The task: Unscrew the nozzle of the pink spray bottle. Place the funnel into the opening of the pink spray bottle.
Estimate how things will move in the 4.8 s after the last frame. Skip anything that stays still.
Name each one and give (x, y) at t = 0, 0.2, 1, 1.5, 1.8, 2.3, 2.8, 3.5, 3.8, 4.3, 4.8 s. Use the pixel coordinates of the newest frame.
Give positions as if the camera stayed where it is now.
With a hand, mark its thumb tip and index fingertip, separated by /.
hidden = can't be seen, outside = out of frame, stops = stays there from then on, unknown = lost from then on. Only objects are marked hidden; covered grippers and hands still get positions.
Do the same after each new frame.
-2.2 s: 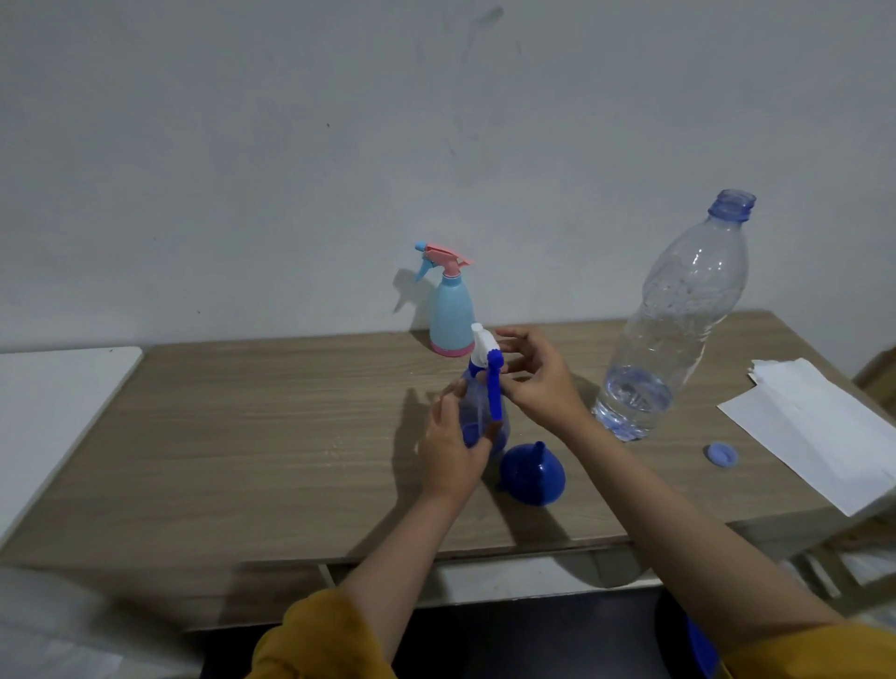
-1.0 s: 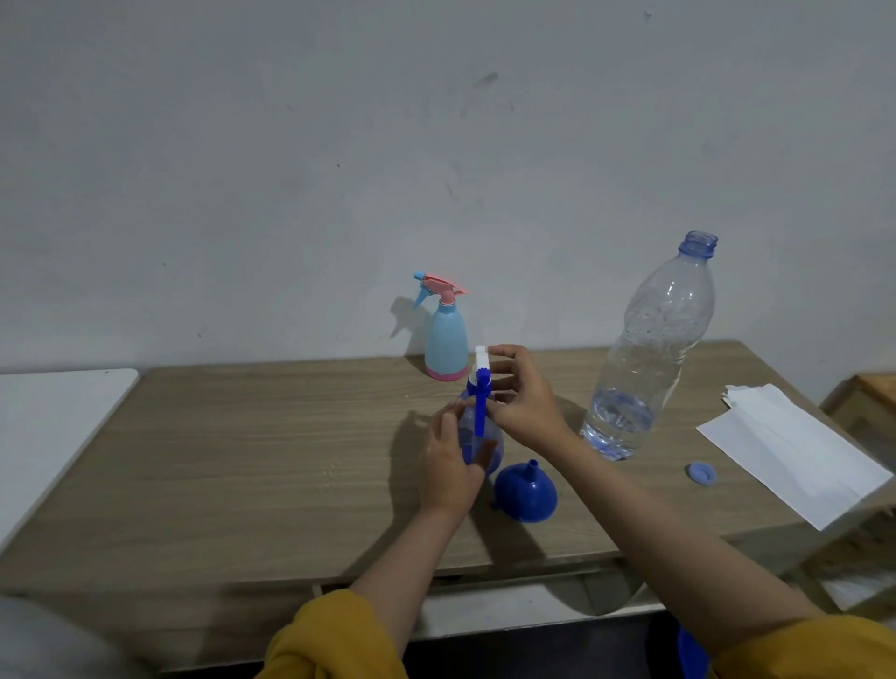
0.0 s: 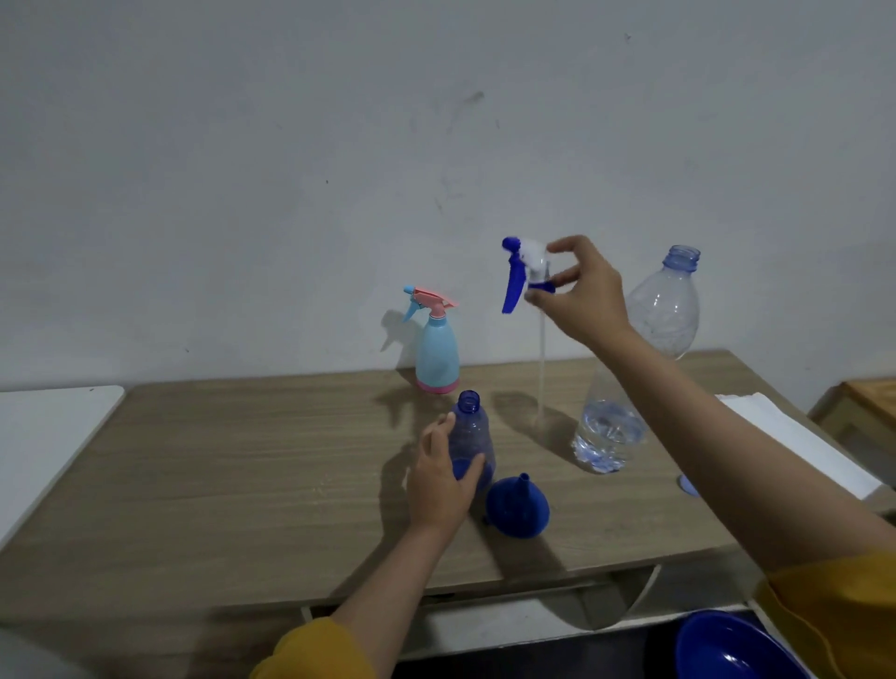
white and blue spray nozzle: (532, 263) (522, 360) (518, 438) stops
blue funnel: (517, 507) (517, 507) (517, 507) (511, 501) (520, 508) (510, 511) (538, 400) (470, 376) stops
left hand: (481, 457)/(452, 416) (482, 456)/(451, 415) (481, 457)/(452, 413) (483, 457)/(452, 413) (484, 456)/(452, 413) (484, 453)/(451, 412) (485, 454)/(452, 415) (484, 456)/(451, 422) (486, 455)/(450, 417) (492, 450)/(450, 414) (509, 415)/(425, 372)
right hand: (528, 290)/(548, 251) (541, 379)/(541, 350) (513, 450)/(515, 424) (515, 506)/(508, 470) (538, 466)/(536, 455) (519, 543)/(499, 483) (518, 417)/(521, 365) (468, 402)/(496, 365) (469, 410)/(497, 369) (474, 415)/(503, 349) (609, 365)/(664, 337)

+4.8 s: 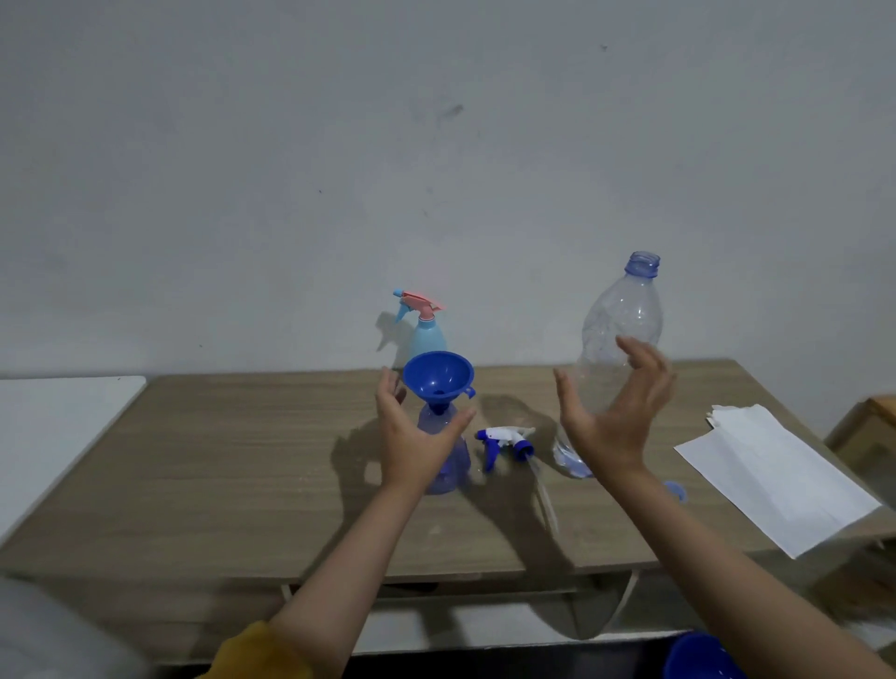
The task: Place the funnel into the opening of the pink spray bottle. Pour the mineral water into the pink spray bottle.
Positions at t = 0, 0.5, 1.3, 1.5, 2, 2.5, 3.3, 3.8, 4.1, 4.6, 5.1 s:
large clear mineral water bottle: (610, 361) (605, 366) (605, 442) (608, 432) (621, 419) (630, 411) (631, 413) (583, 412) (583, 378) (592, 369) (590, 361)
left hand: (470, 414)/(395, 369) (468, 385)/(403, 355) (472, 393)/(416, 355) (472, 394)/(420, 354) (476, 393)/(425, 353) (468, 395)/(420, 356) (467, 396)/(419, 357) (465, 398)/(404, 356) (467, 408)/(403, 368) (456, 437)/(427, 413) (456, 437)/(429, 413)
right hand: (564, 367)/(619, 342) (588, 323)/(648, 258) (507, 398)/(473, 327) (508, 400)/(462, 332) (515, 398)/(464, 341) (513, 401)/(460, 347) (511, 403)/(461, 350) (506, 368)/(487, 282) (554, 332)/(584, 252) (579, 341)/(634, 277) (431, 368)/(434, 317)

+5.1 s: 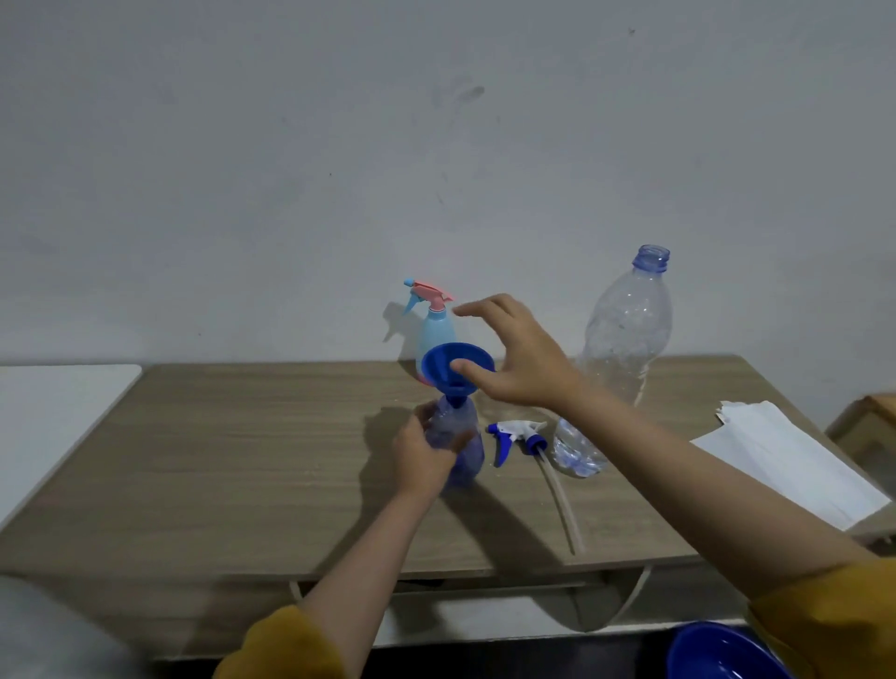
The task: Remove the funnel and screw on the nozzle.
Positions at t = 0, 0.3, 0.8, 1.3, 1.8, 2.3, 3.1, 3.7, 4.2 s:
white and blue spray nozzle: (517, 433) (517, 433) (517, 433) (517, 433) (517, 433) (505, 432) (521, 310) (477, 264) (446, 364)
blue funnel: (455, 370) (449, 368) (530, 376) (507, 506) (494, 513) stops
right hand: (454, 360)/(457, 307) (431, 394)/(419, 336) (510, 370)/(531, 344) (483, 522)/(521, 488) (521, 490)/(536, 463) (516, 439)/(527, 425) (521, 319)/(536, 300) (468, 279)/(494, 262) (434, 380)/(464, 364)

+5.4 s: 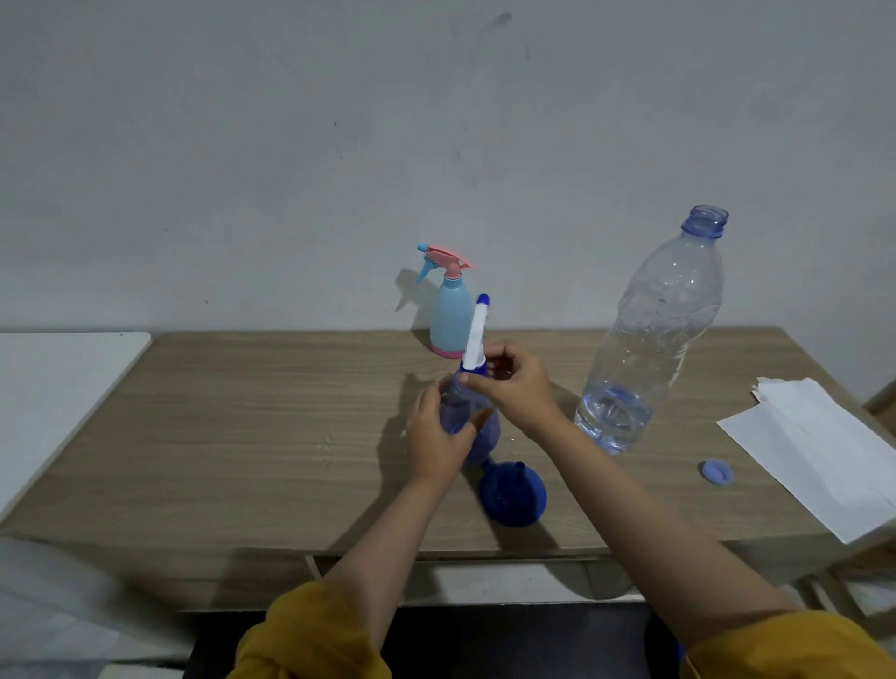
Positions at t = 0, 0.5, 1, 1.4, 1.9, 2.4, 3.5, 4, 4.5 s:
translucent blue spray bottle: (469, 413) (468, 411) (467, 411) (466, 411) (457, 419) (457, 523) (477, 603) (454, 552) (391, 411)
white and blue spray nozzle: (476, 336) (478, 335) (477, 337) (479, 335) (477, 335) (412, 388) (403, 466) (397, 414) (370, 283)
left hand: (486, 409)/(455, 383) (485, 408)/(452, 385) (484, 410)/(453, 384) (480, 412)/(452, 385) (471, 442)/(456, 396) (319, 477)/(279, 438) (285, 511)/(248, 461) (335, 483)/(302, 433) (394, 429)/(359, 373)
right hand: (457, 381)/(475, 358) (459, 376)/(472, 351) (453, 376)/(476, 355) (458, 372)/(466, 359) (447, 361)/(486, 322) (398, 424)/(398, 421) (405, 501)/(403, 496) (374, 438)/(387, 417) (346, 281)/(382, 258)

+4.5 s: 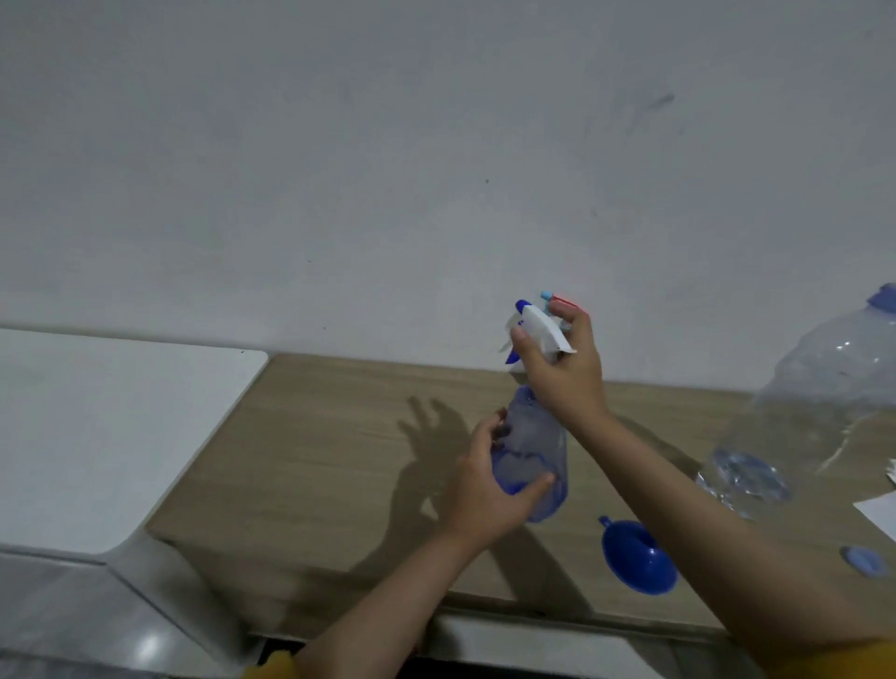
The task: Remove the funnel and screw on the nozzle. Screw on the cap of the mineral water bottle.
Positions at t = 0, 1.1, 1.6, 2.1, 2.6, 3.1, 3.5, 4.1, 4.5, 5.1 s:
translucent blue spray bottle: (531, 455) (491, 357) stops
white and blue spray nozzle: (540, 330) (484, 290) stops
blue funnel: (638, 556) (638, 556) (638, 556) (638, 553) (712, 552) stops
large clear mineral water bottle: (804, 410) (804, 410) (804, 410) (804, 410) (804, 410) (785, 399) (800, 404) (815, 403) (816, 405) (822, 408)
light blue bottle cap: (862, 560) (862, 560) (862, 560) (862, 560) (862, 560) (856, 547) outside outside (882, 287) (874, 291)
left hand: (551, 475)/(510, 415) (492, 360)/(475, 347) (512, 371)/(481, 353) (599, 445)/(561, 415) (715, 459)/(667, 416) (845, 460)/(745, 383) (884, 409)/(784, 346) outside/(796, 342) stops
right hand: (518, 327)/(547, 307) (497, 298)/(496, 289) (546, 392)/(543, 369) (648, 557)/(625, 511) (726, 567)/(718, 518) (858, 546)/(842, 535) outside outside outside/(891, 281) outside/(871, 287)

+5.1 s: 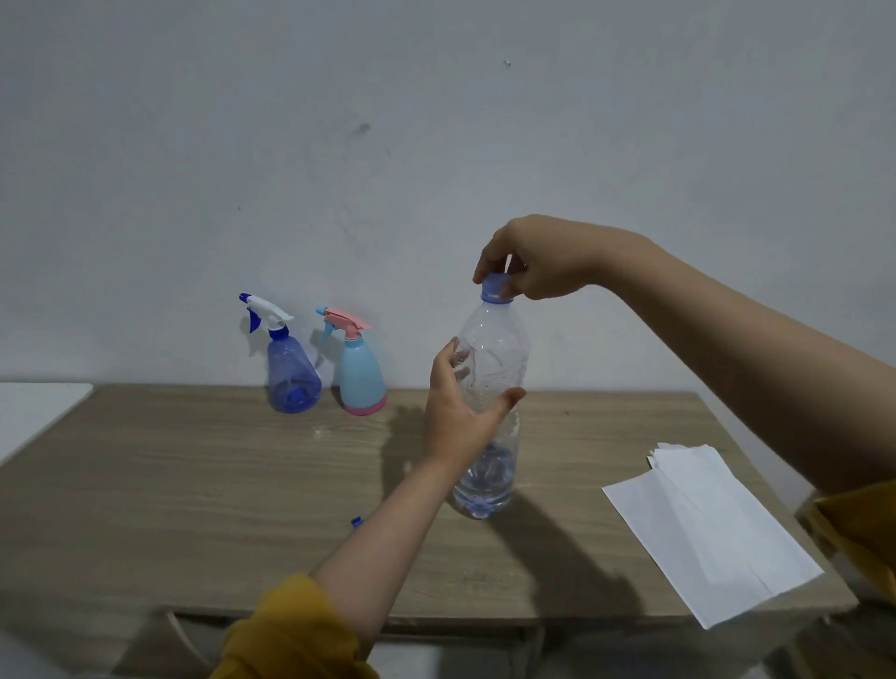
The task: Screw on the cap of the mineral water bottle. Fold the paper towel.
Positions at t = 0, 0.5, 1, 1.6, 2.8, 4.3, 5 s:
blue funnel: (357, 522) (357, 522) (357, 522) (395, 494) (419, 401) stops
large clear mineral water bottle: (490, 396) (488, 396) (488, 392) (497, 359) (501, 319) stops
light blue bottle cap: (496, 286) (494, 283) (495, 286) (514, 258) (511, 231) stops
white paper towel: (718, 519) (718, 519) (718, 519) (718, 519) (718, 519) (775, 458) (792, 449)
left hand: (524, 391)/(462, 340) (523, 389)/(458, 342) (437, 508)/(368, 456) (419, 497)/(389, 462) (467, 411)/(429, 391) (747, 364)/(755, 367) (766, 338)/(777, 344)
right hand: (502, 285)/(477, 283) (470, 286)/(509, 293) (473, 424)/(533, 342) (462, 414)/(507, 362) (521, 421)/(535, 403) (875, 413)/(867, 419) outside

